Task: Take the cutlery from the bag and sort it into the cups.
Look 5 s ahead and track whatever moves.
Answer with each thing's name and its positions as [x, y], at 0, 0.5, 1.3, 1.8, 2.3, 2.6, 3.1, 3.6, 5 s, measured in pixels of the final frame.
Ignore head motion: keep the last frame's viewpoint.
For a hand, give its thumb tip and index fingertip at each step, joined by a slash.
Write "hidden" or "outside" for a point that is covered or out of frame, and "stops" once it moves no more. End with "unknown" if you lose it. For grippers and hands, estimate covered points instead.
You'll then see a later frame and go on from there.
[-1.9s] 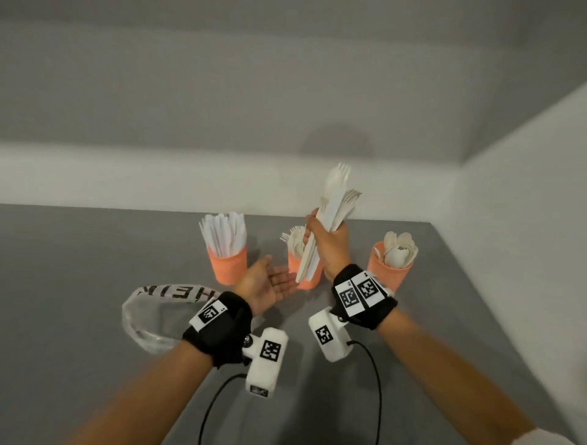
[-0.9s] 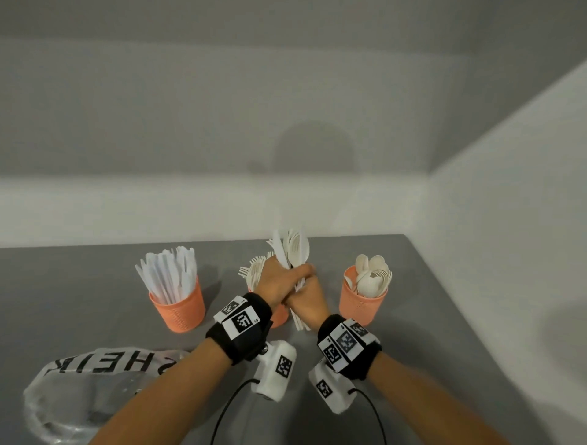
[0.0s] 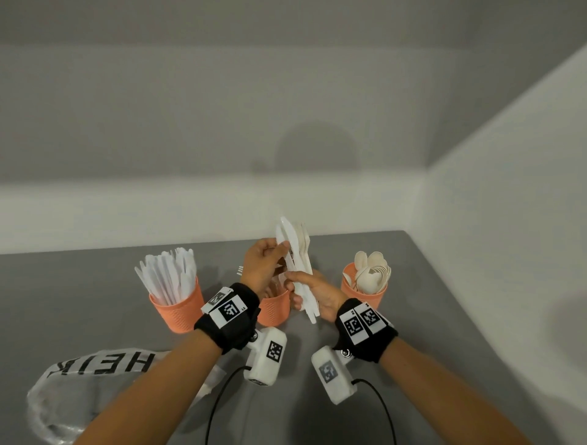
bunch of white plastic cutlery: [299, 266] [308, 271] [288, 271] [273, 274] [254, 275] [249, 278] [260, 273] [284, 270] [314, 264]
white plastic knives: hidden [256, 249] [254, 266] [132, 212] [169, 265] hidden hidden hidden hidden
white plastic forks: hidden hidden hidden hidden hidden hidden hidden [265, 268] [243, 259]
left hand: [285, 241]/[287, 245] [262, 227]/[267, 237] [251, 240]/[262, 248] [144, 192]/[149, 220] [162, 238]/[169, 257] [171, 245]/[178, 253] [204, 225]/[204, 225] [262, 247]/[265, 258] [235, 242]/[250, 237]
right hand: [282, 272]/[281, 275] [293, 269]/[293, 276] [272, 269]/[272, 288] [256, 276]/[261, 283] [239, 276]/[233, 279] [236, 279]/[228, 283] [251, 263]/[238, 275] [272, 257]/[255, 277] [307, 254]/[298, 266]

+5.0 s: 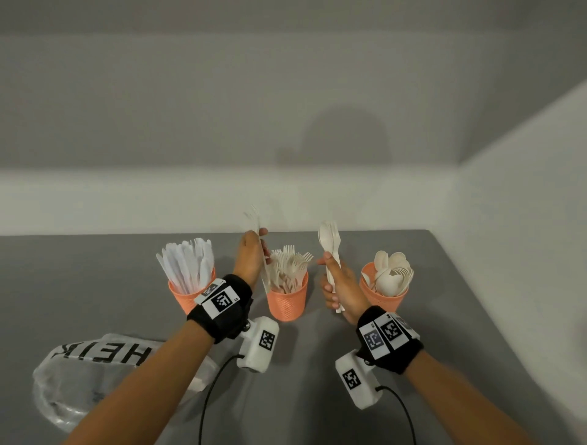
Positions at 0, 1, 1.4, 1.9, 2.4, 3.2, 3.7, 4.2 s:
bunch of white plastic cutlery: [332, 261] [335, 264] [332, 263] [313, 261] [325, 265] [328, 278] [336, 280] [346, 275]
left hand: [253, 235]/[268, 231] [302, 257]/[298, 242] [302, 249]/[295, 230] [321, 246]/[319, 247] [315, 240]/[297, 226] [308, 245]/[311, 239] [313, 247]/[310, 243] [291, 210]/[287, 207]
right hand: [325, 252]/[315, 263] [330, 256]/[319, 267] [325, 260]/[316, 268] [309, 277]/[311, 266] [314, 264]/[311, 272] [331, 258]/[303, 270] [332, 261]/[315, 280] [339, 261]/[334, 275]

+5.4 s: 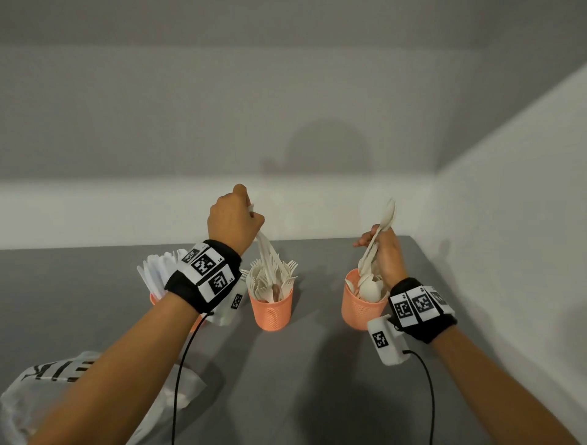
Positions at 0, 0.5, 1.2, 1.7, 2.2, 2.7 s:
bunch of white plastic cutlery: [376, 239] [374, 256] hidden hidden hidden hidden
left hand: [249, 212]/[245, 206] [245, 223]/[241, 218] [277, 250]/[284, 240] [302, 282]/[280, 261] [285, 267]/[275, 252] [300, 271]/[282, 247]
right hand: [377, 234]/[369, 233] [373, 252]/[360, 254] [350, 261]/[354, 245] [344, 266]/[349, 252] [351, 267]/[351, 257] [350, 265]/[348, 259]

